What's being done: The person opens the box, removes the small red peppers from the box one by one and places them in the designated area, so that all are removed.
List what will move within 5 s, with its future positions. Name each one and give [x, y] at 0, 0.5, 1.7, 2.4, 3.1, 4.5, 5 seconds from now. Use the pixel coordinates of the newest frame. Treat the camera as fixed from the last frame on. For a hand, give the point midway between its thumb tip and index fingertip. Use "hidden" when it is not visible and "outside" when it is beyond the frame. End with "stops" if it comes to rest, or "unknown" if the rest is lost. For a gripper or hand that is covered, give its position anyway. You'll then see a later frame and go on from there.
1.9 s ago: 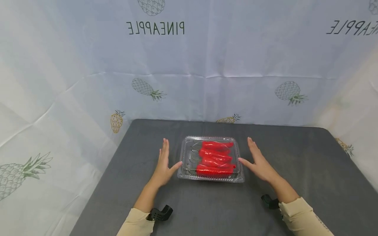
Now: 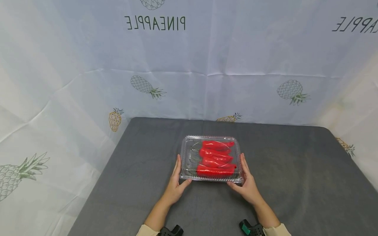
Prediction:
right hand: [235, 170] [235, 170] [239, 171] [241, 170] [238, 170] [239, 151] [222, 140]

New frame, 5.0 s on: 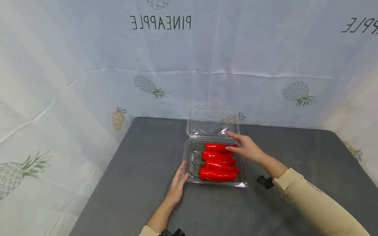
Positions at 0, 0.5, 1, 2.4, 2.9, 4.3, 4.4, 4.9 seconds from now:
red pepper: [219, 147] [219, 147] [219, 147] [218, 148] [217, 142] [248, 131] [252, 130] [255, 140]
right hand: [227, 142] [218, 144] [215, 147] [215, 148] [216, 143] [249, 131] [252, 130] [257, 129]

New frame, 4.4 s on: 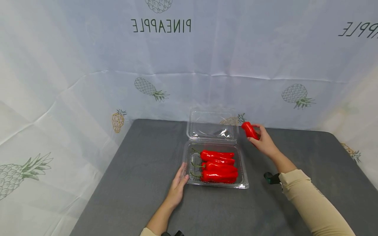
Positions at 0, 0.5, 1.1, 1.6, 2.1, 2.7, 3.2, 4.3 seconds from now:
red pepper: [251, 132] [254, 141] [249, 143] stops
right hand: [251, 132] [256, 130] [251, 137] [250, 139] [252, 139] [249, 134] [240, 135] [216, 154]

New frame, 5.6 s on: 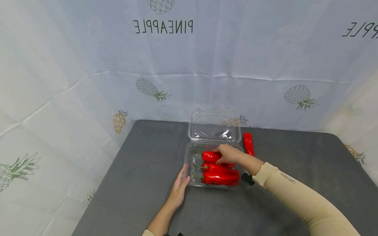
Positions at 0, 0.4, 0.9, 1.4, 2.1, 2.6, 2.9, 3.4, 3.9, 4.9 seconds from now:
red pepper: [217, 158] [216, 158] [215, 156] [222, 151] [239, 140] [252, 136] [258, 134] [265, 137] [266, 142] [264, 146]
right hand: [215, 159] [212, 159] [209, 154] [218, 148] [240, 137] [253, 132] [260, 130] [269, 133] [271, 139] [270, 142]

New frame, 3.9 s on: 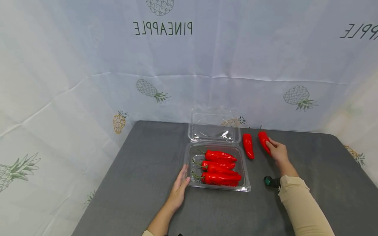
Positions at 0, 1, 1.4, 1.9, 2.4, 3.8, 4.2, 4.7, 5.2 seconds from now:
right hand: [271, 139] [269, 143] [271, 142] [267, 137] [255, 136] [224, 151] [219, 166] [219, 172] [219, 172]

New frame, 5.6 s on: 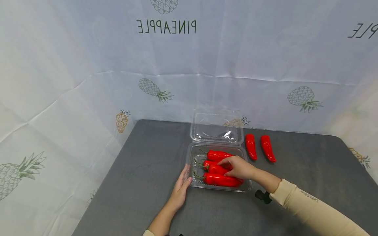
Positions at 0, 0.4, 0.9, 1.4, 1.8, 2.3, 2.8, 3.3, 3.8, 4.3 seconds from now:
red pepper: [224, 171] [222, 166] [222, 163] [227, 161] [231, 153] [236, 147] [245, 143] [254, 139] [268, 137] [279, 137]
right hand: [222, 172] [218, 166] [220, 164] [224, 163] [227, 151] [237, 145] [248, 138] [259, 134] [275, 134] [286, 133]

